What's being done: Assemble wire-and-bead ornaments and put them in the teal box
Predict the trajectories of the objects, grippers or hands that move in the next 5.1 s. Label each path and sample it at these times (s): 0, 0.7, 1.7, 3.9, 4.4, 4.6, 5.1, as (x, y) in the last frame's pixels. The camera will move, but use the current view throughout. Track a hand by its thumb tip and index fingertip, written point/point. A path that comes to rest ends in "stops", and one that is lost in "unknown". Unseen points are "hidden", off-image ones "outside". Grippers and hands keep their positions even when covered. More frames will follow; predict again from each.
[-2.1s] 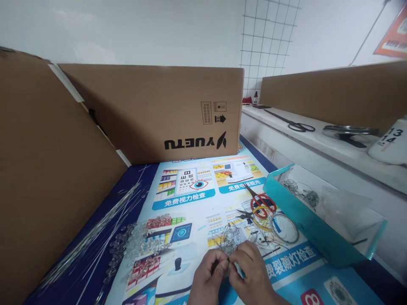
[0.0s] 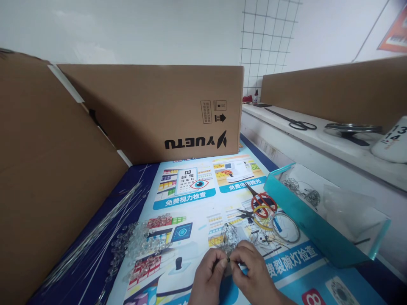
wire-and-bead ornament: (228, 240) (227, 239) (228, 240) (231, 245) (227, 249) (227, 251) (222, 249)
left hand: (228, 256)/(226, 268) (225, 259)/(226, 265) (225, 263)/(230, 260) unknown
right hand: (237, 262)/(235, 269) (236, 262)/(234, 269) (235, 258)/(234, 267) (234, 265)/(226, 263) (233, 269)/(227, 272) (236, 266)/(230, 275) (237, 264)/(233, 269)

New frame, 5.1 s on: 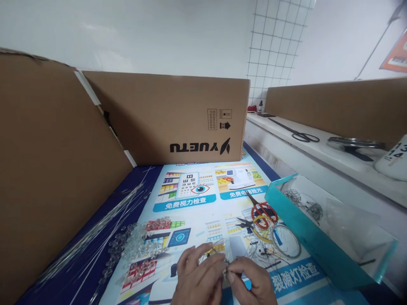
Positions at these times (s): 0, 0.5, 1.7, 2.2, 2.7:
wire-and-bead ornament: (219, 258) (222, 270) (228, 263) (215, 245) (218, 245)
left hand: (211, 274)/(225, 267) (219, 276)/(227, 280) (223, 282)/(234, 274) (210, 263)/(221, 251) (215, 263)/(221, 253)
right hand: (234, 275)/(230, 281) (239, 275)/(231, 279) (234, 295)/(226, 302) unknown

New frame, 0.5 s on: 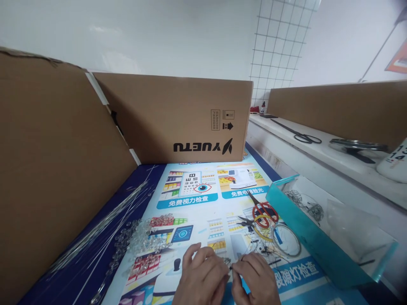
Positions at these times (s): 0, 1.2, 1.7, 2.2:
wire-and-bead ornament: (224, 263) (230, 257) (218, 240) (220, 241)
left hand: (221, 269)/(229, 273) (225, 275)/(235, 268) (213, 257)/(223, 246) (217, 258)/(223, 248)
right hand: (241, 269)/(232, 272) (236, 286)/(228, 293) unknown

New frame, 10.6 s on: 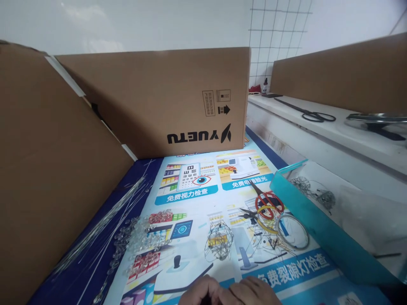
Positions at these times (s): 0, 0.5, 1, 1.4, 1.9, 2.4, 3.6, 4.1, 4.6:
wire-and-bead ornament: (219, 241) (219, 241) (219, 241) (219, 236) (217, 238) (223, 241) (227, 246) (232, 250) (227, 258)

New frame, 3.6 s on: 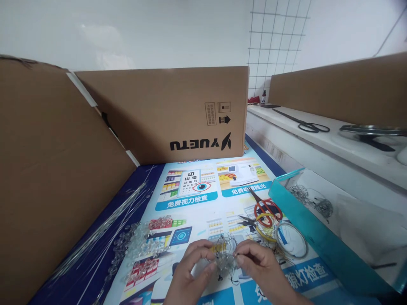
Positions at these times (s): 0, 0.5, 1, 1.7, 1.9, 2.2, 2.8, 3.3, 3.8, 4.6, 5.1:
wire-and-bead ornament: (225, 255) (230, 259) (225, 267) (221, 270) (221, 273) (221, 272) (223, 272) (224, 271) (223, 272) (224, 276) (224, 275)
left hand: (215, 260)/(214, 261) (223, 266)/(230, 250) (215, 278)/(232, 261) (209, 287)/(225, 270) (205, 292)/(225, 274) (206, 294)/(225, 280) (217, 288)/(226, 283) (219, 282)/(220, 279) (216, 273)/(218, 272) (216, 272)/(223, 272) (218, 276)/(224, 275)
right hand: (239, 257)/(239, 263) (238, 256)/(239, 263) (238, 262)/(239, 269) (238, 267)/(237, 273) (238, 269)/(237, 274) (237, 268)/(236, 274) (236, 268)/(235, 274) (238, 265)/(235, 269) (237, 260)/(236, 263) (235, 277)/(234, 282) (234, 280)/(237, 286)

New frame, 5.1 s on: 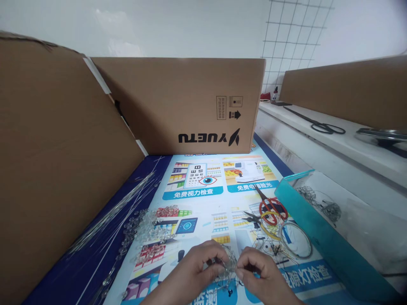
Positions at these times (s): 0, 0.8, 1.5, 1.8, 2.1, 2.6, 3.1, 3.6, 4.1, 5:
left hand: (225, 266)/(231, 267) (216, 272)/(229, 270) (226, 278)/(223, 270) (223, 273)/(223, 268) (216, 280)/(231, 268) (221, 281)/(234, 270) (215, 279)/(231, 266) (225, 268)/(228, 258) (221, 272)/(228, 272) (225, 277)/(223, 279)
right hand: (240, 272)/(242, 278) (241, 271)/(243, 276) (242, 273)/(243, 279) (242, 270)/(244, 277) (241, 269)/(244, 275) (241, 268)/(244, 275) (243, 267)/(246, 273) (241, 269)/(244, 275) (242, 272)/(244, 279) (247, 268)/(242, 268)

